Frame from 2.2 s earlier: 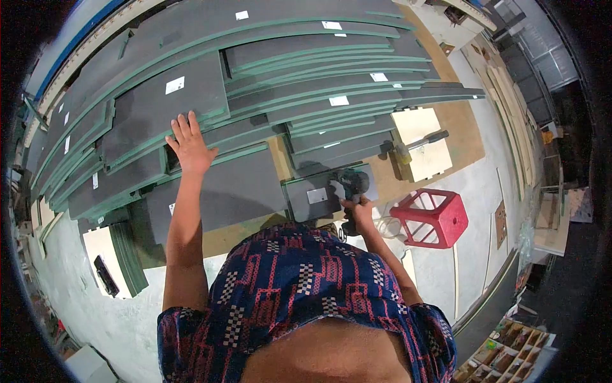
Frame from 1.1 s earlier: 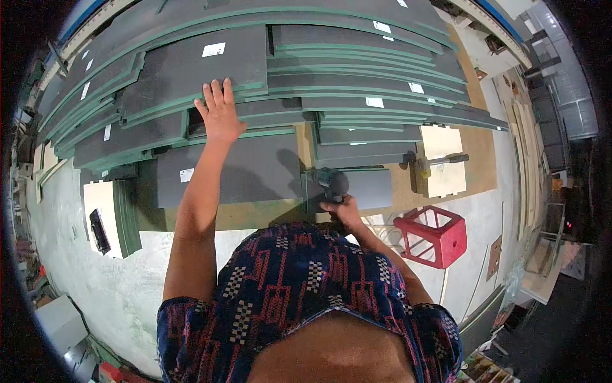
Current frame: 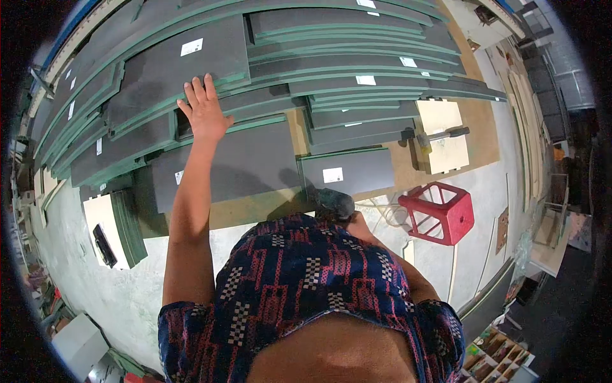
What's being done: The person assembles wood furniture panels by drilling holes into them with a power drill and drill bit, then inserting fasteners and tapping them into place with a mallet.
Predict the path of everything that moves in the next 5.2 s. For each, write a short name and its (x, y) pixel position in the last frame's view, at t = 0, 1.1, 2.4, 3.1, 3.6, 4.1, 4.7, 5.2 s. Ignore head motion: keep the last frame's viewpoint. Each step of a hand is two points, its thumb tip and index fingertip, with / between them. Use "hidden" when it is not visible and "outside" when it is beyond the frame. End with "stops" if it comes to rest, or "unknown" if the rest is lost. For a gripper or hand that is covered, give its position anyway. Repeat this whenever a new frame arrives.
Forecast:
teal and black cordless drill: (337, 208) (371, 209) (391, 201) hidden hidden (395, 195) (365, 75) (303, 20)
right hand: (334, 224)/(332, 216) (361, 223)/(363, 215) (378, 207)/(384, 206) unknown

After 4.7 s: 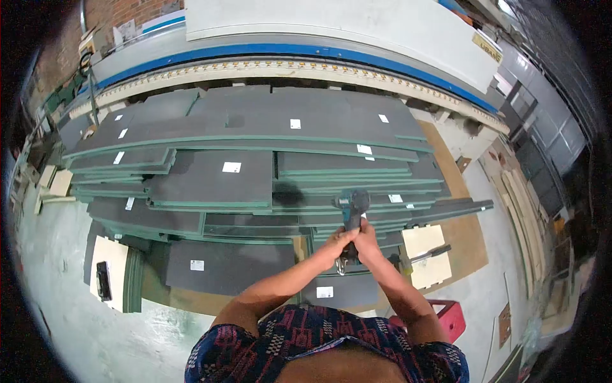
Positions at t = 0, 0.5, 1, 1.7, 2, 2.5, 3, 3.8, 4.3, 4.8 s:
teal and black cordless drill: (352, 216) (315, 172) (296, 167) (298, 168) (322, 167) (330, 173) (340, 171) (368, 171) (368, 173) (382, 172)
left hand: (356, 229)/(356, 231) (319, 176)/(326, 181) (301, 169)/(307, 174) (302, 169)/(309, 173) (310, 178)/(302, 177) (284, 200)/(275, 178) stops
right hand: (346, 231)/(349, 225) (315, 187)/(315, 179) (298, 179)/(298, 174) (299, 178)/(300, 173) (317, 172)/(319, 171) (324, 173)/(328, 176) (335, 171)/(337, 175) (362, 172)/(365, 175) (363, 173)/(364, 177) (377, 170)/(377, 174)

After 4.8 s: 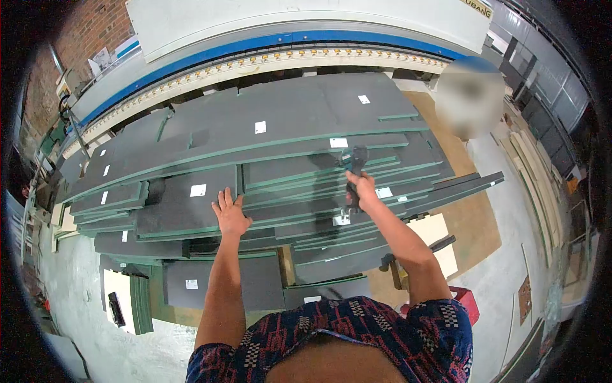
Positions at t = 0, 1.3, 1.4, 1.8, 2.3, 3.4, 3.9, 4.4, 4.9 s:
teal and black cordless drill: (355, 172) (398, 165) (398, 165) (396, 165) (393, 171) (330, 275) (340, 308) (366, 328) (423, 349)
left hand: (249, 220)/(239, 197) (249, 219)/(239, 196) (249, 219)/(239, 196) (249, 218)/(238, 197) (251, 219)/(241, 197) (333, 285)/(337, 281) (340, 319)/(346, 317) (366, 339)/(369, 338) (421, 361)/(419, 361)
right hand: (348, 172)/(349, 175) (395, 163)/(397, 166) (395, 163)/(397, 167) (393, 162)/(394, 168) (389, 168)/(389, 172) (326, 287)/(336, 277) (334, 318)/(341, 310) (360, 336)/(366, 328) (412, 357)/(416, 352)

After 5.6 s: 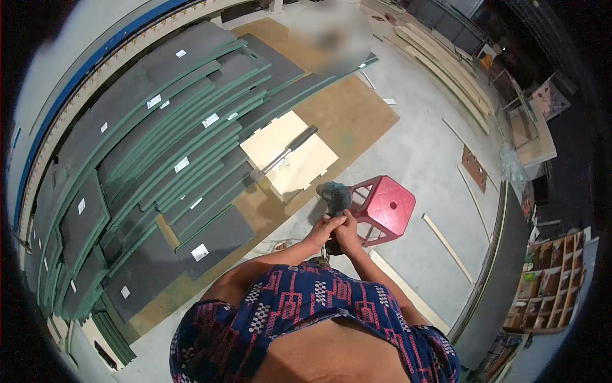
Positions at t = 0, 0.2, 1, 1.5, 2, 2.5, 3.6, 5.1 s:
teal and black cordless drill: (336, 207) (339, 190) (350, 164) (343, 165) (331, 175) (328, 175) (302, 188) (329, 145)
left hand: (342, 217)/(345, 222) (346, 201)/(349, 200) (357, 173)/(357, 175) (351, 176)/(352, 179) (339, 182)/(342, 183) (338, 179)/(340, 181) (314, 188)/(315, 187) (300, 250)/(294, 245)
right hand: (331, 218)/(334, 212) (336, 196)/(338, 195) (347, 168)/(347, 170) (340, 171)/(339, 173) (328, 181)/(329, 183) (326, 183)/(327, 184) (304, 197)/(303, 194) (325, 146)/(325, 149)

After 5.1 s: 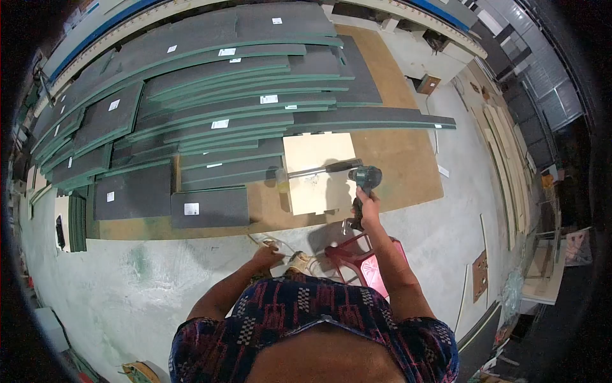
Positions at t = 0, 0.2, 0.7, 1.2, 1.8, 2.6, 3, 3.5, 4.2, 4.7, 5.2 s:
teal and black cordless drill: (363, 189) (364, 189) (363, 189) (364, 190) (363, 190) (363, 193) (367, 192) (393, 173) (362, 147) (358, 148) (354, 143)
left hand: (281, 261)/(279, 253) (282, 274)/(273, 261) (270, 270)/(264, 258) (272, 270)/(270, 261) (273, 272)/(275, 267) (219, 269)/(220, 267) (234, 255)/(231, 252) (242, 262)/(238, 261) (254, 261)/(253, 266) (270, 226)/(267, 229) (280, 214)/(277, 215)
right hand: (358, 188)/(358, 190) (359, 188)/(360, 192) (359, 190)/(360, 193) (359, 190)/(360, 193) (358, 190)/(359, 193) (362, 188)/(357, 195) (361, 188)/(358, 196) (382, 173)/(383, 177) (357, 147)/(357, 151) (354, 148)/(354, 150) (349, 145)/(350, 149)

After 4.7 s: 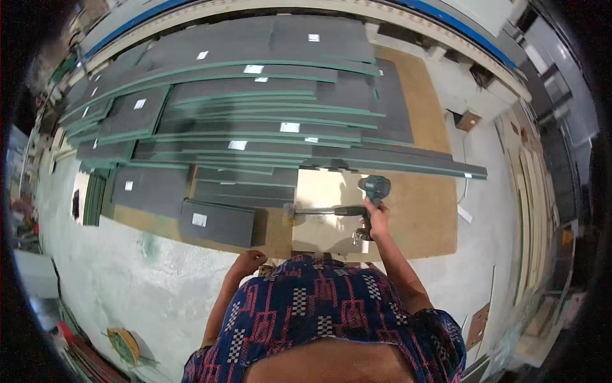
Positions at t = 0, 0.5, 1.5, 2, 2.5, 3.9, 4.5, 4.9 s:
teal and black cordless drill: (372, 198) (367, 194) (342, 190) (321, 184) (313, 183) (335, 203) (433, 209) (442, 221)
left hand: (266, 258)/(264, 259) (277, 251)/(276, 249) (349, 212)/(345, 215) (328, 206)/(326, 208) (318, 204)/(319, 208) (348, 223)/(348, 210) (273, 229)/(266, 217) (220, 249)/(219, 243)
right hand: (367, 199)/(368, 200) (361, 197)/(362, 199) (336, 195)/(338, 197) (313, 190)/(319, 189) (304, 190)/(310, 189) (331, 225)/(344, 209) (424, 217)/(432, 218) (436, 225)/(435, 229)

